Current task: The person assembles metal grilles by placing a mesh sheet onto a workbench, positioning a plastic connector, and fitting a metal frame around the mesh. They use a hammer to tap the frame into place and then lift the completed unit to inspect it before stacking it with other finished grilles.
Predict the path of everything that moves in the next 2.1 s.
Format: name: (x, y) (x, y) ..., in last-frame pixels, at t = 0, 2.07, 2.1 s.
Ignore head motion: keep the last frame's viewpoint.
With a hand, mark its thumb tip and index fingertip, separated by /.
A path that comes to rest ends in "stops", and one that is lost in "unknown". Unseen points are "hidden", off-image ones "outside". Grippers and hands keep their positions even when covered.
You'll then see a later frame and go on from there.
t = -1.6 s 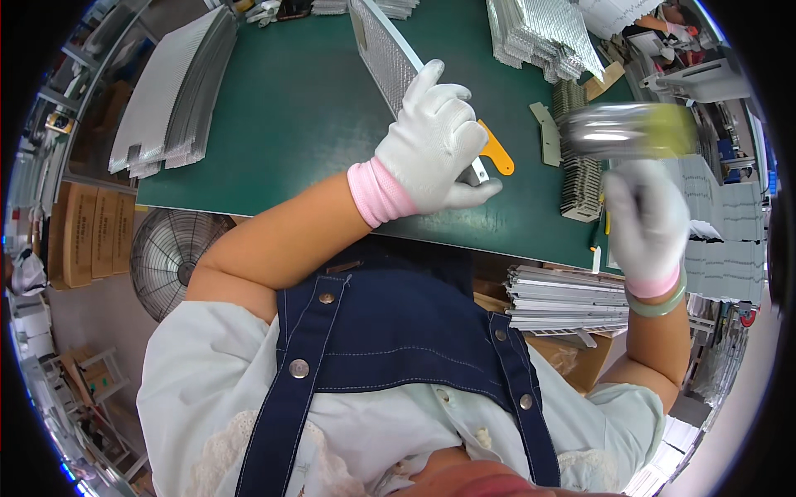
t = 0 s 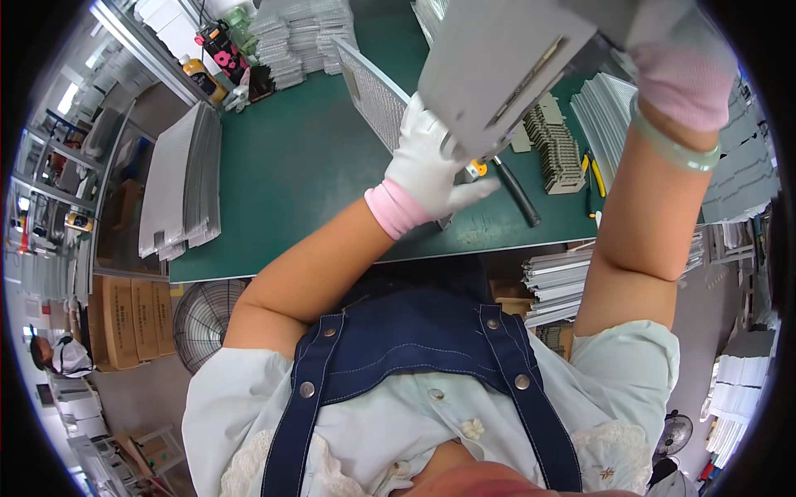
metal-framed mesh grille: (392, 119) (384, 133) (381, 137)
power drill with gray attachment: (522, 56) (526, 40) (535, 45)
left hand: (490, 183)/(482, 145) (477, 197)/(477, 165) (473, 207)/(476, 173)

